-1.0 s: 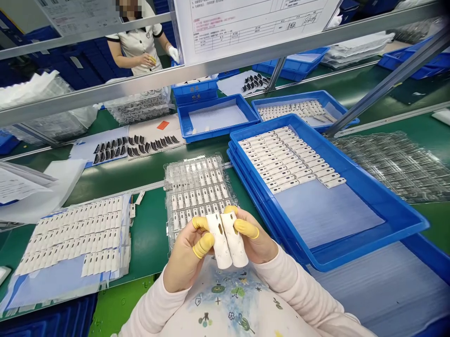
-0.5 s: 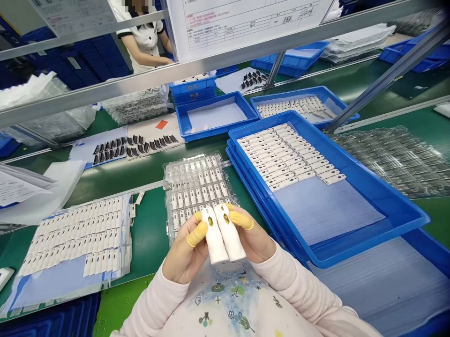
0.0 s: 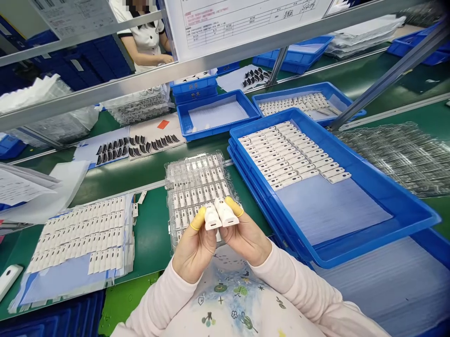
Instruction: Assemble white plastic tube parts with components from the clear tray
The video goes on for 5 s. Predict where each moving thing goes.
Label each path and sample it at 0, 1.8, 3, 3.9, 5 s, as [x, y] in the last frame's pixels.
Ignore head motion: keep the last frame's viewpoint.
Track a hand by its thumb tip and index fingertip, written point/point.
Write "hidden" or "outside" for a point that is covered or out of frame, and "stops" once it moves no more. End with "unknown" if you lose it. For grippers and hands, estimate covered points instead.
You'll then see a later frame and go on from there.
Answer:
white plastic half-tube shell: [211, 216] [187, 181] [193, 188] hidden hidden
white plastic half-tube shell: [226, 213] [203, 187] hidden hidden hidden
white plastic half-tube shell: [335, 172] [335, 172] [333, 172] [345, 169] [232, 273]
white plastic half-tube shell: [340, 177] [340, 177] [332, 178] [335, 181] [263, 298]
left hand: [201, 213]/[212, 199] [195, 177]/[192, 174] [199, 184]/[196, 181] [216, 225]/[210, 220] [236, 278]/[233, 245]
right hand: [223, 198]/[222, 201] [200, 191]/[200, 186] [306, 170]/[310, 165] [338, 166]/[346, 166] [236, 267]/[242, 245]

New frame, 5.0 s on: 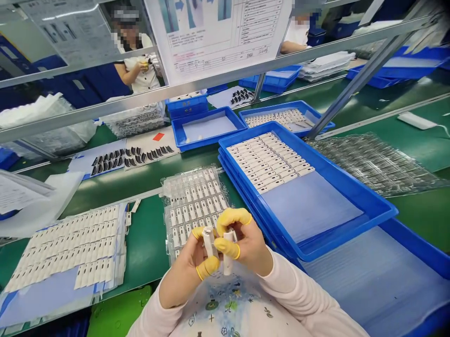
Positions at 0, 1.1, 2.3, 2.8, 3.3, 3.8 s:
white plastic half-tube shell: [210, 245] [219, 276] [215, 253] [207, 239] [204, 246] [203, 245]
white plastic half-tube shell: [228, 253] [229, 273] [224, 251] [219, 237] [219, 247] [220, 244]
left hand: [217, 258]/[216, 234] [221, 269]/[231, 263] [204, 254]/[217, 236] [215, 251]/[209, 230] [198, 247]/[205, 232] [198, 243]/[206, 225]
right hand: [215, 244]/[221, 228] [215, 306]/[204, 259] [205, 262]/[197, 245] [213, 246]/[210, 231] [216, 225]/[215, 232] [216, 217]/[214, 230]

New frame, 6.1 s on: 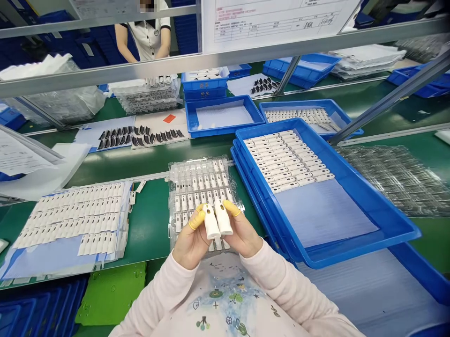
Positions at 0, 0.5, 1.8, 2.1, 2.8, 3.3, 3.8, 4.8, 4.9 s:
white plastic half-tube shell: [210, 222] [184, 204] [181, 184] [182, 184] hidden hidden hidden hidden hidden
white plastic half-tube shell: [223, 218] [203, 189] hidden hidden hidden hidden hidden hidden hidden
white plastic half-tube shell: hidden hidden hidden hidden hidden [294, 179] [262, 177] [227, 229] [229, 232]
white plastic half-tube shell: hidden hidden hidden hidden [286, 185] [293, 187] [274, 196] [243, 238] [244, 239]
left hand: [205, 210]/[205, 206] [181, 195]/[182, 194] [187, 181]/[184, 178] [189, 181]/[186, 179] [202, 217]/[200, 212] [216, 222]/[216, 219] [220, 216]/[224, 202] [231, 244]/[231, 211] [233, 250]/[232, 214]
right hand: [221, 201]/[215, 205] [196, 187]/[197, 185] [222, 186]/[220, 178] [287, 178]/[291, 173] [284, 178]/[292, 178] [287, 174]/[292, 174] [270, 178]/[277, 182] [228, 222]/[247, 213] [229, 224]/[250, 215]

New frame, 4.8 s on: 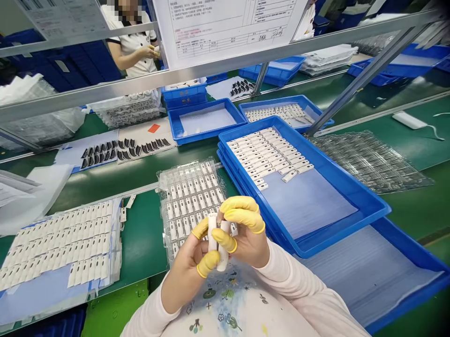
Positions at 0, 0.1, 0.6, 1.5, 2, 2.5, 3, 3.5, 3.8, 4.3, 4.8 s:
white plastic half-tube shell: [212, 236] [215, 239] [215, 255] [220, 280] [201, 245] [201, 241] [201, 245] [206, 246] [208, 248] [208, 240] [204, 228]
white plastic half-tube shell: [224, 245] [225, 246] [228, 256] [233, 279] [218, 242] [217, 244] [218, 246] [227, 243] [225, 243] [223, 235] [219, 222]
left hand: [216, 251]/[216, 217] [220, 256]/[217, 220] [218, 270]/[219, 240] [220, 275]/[223, 254] [213, 257]/[205, 236] [202, 244]/[208, 226] [198, 244]/[207, 230] [198, 242]/[201, 226] [203, 244]/[201, 236] [200, 235]/[198, 218] [198, 225]/[198, 204]
right hand: [211, 230]/[224, 220] [211, 232]/[226, 221] [222, 276]/[209, 231] [226, 293]/[208, 259] [217, 254]/[218, 239] [219, 223]/[218, 229] [221, 221]/[218, 231] [228, 221]/[224, 227] [226, 227]/[219, 228] [220, 217]/[214, 217] [210, 203]/[206, 207]

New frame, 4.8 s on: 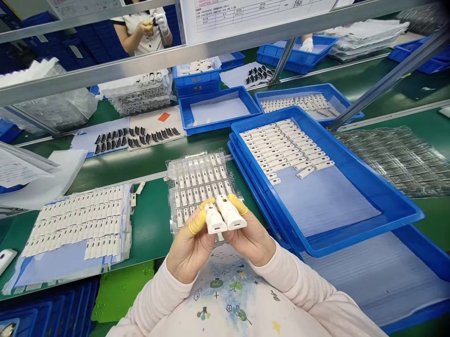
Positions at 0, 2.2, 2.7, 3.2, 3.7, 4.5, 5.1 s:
left hand: [207, 215]/[208, 193] [163, 166]/[161, 162] [175, 175]/[172, 172] [183, 190]/[182, 189] [201, 221]/[204, 221] [234, 221]/[231, 221] [239, 221]/[241, 220]
right hand: [222, 193]/[217, 197] [206, 152]/[207, 152] [210, 154]/[209, 153] [210, 160]/[210, 152] [270, 168]/[269, 163] [299, 164]/[308, 162] [300, 156]/[303, 159]

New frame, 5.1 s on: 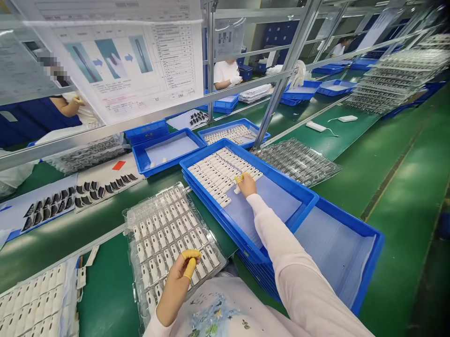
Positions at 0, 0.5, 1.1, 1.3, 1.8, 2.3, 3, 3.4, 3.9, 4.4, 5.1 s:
white plastic half-tube shell: [240, 179] [196, 240] [186, 262] [185, 262] [182, 268] [186, 305] [186, 309] [182, 297] [182, 293] [169, 275] [175, 262]
white plastic half-tube shell: [240, 188] [201, 254] [190, 269] [186, 271] [186, 266] [188, 298] [184, 299] [184, 292] [185, 288] [190, 257] [186, 257]
left hand: [194, 257]/[199, 254] [196, 251]/[201, 231] [189, 274]/[202, 249] [189, 281]/[202, 254] [189, 288]/[189, 261] [186, 304]/[189, 275] [189, 305]/[191, 278] [179, 296]/[190, 271] [181, 291]/[186, 267] [179, 274]/[175, 260] [172, 263]/[180, 241]
right hand: [235, 176]/[238, 178] [188, 234]/[207, 236] [185, 265]/[191, 245] [180, 262]/[187, 252] [181, 298]/[167, 259] [178, 321]/[161, 291] [178, 312]/[157, 291] [175, 320]/[166, 285] [185, 302]/[171, 275] [184, 272]/[185, 257] [187, 237]/[189, 248]

